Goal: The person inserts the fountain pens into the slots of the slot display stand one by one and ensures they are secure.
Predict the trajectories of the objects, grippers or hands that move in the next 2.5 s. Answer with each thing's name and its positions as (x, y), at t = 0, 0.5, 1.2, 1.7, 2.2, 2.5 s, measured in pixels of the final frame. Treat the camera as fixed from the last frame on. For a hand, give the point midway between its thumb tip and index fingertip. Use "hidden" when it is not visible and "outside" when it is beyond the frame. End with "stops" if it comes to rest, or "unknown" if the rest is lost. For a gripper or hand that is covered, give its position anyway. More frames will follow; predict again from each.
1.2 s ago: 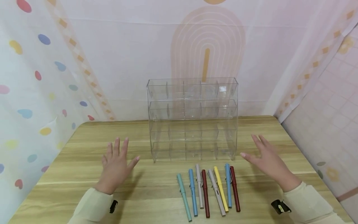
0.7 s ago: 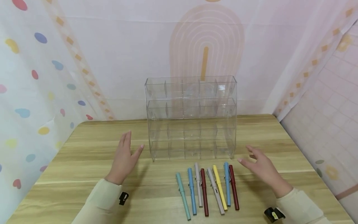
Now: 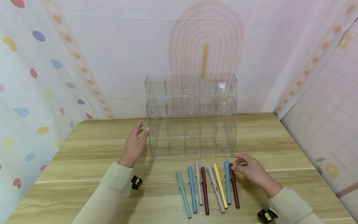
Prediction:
dark red fountain pen: (234, 186) (234, 186) (235, 186) (237, 184) (243, 170) (245, 156)
left hand: (138, 123) (143, 120) (146, 117) stops
right hand: (224, 161) (221, 165) (220, 166) (223, 164) (235, 149) (240, 138)

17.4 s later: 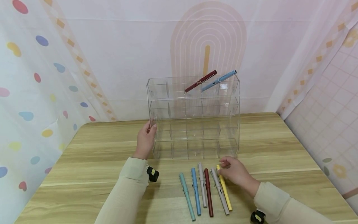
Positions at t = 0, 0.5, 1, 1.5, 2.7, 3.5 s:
yellow fountain pen: (224, 187) (224, 187) (225, 187) (226, 186) (229, 150) (222, 114)
right hand: (210, 166) (209, 168) (208, 169) (210, 167) (223, 131) (225, 101)

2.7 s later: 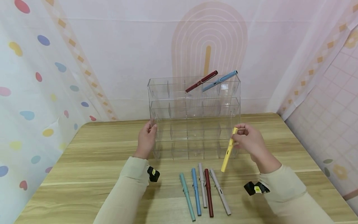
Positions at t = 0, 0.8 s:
yellow fountain pen: (229, 150) (223, 115)
right hand: (223, 131) (225, 101)

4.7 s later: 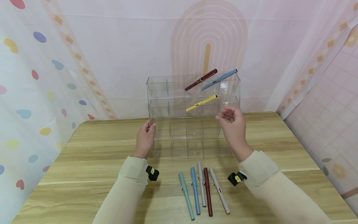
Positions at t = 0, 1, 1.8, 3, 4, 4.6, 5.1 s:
light gray fountain pen: (220, 191) (220, 191) (219, 190) (221, 185) (228, 137) (234, 110) (240, 96)
right hand: (211, 113) (205, 158) (201, 169) (205, 166) (225, 121) (240, 99) (246, 89)

